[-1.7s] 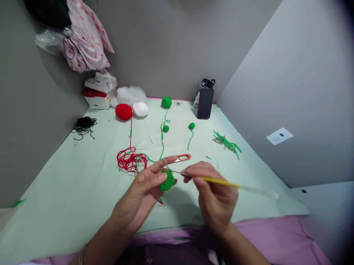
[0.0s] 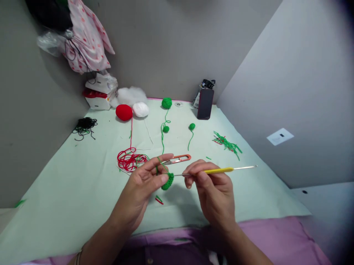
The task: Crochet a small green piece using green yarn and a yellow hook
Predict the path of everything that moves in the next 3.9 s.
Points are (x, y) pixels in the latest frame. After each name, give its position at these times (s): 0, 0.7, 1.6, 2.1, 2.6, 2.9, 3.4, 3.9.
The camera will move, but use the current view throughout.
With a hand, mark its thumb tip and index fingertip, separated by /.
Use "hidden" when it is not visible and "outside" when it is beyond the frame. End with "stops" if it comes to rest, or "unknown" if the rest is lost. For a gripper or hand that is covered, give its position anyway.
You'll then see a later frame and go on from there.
yellow crochet hook: (217, 171) (222, 170) (175, 143) (175, 144) (182, 148) (185, 159) (209, 178) (211, 171)
small green crochet piece: (167, 181) (168, 193) (158, 160) (168, 155) (175, 160) (181, 172) (178, 181) (183, 183)
left hand: (173, 173)/(173, 156) (172, 188)/(187, 160) (158, 148)/(163, 143) (163, 147)/(167, 144) (169, 152)/(173, 146) (174, 158)/(179, 156) (180, 164)/(180, 154) (189, 179)/(176, 148)

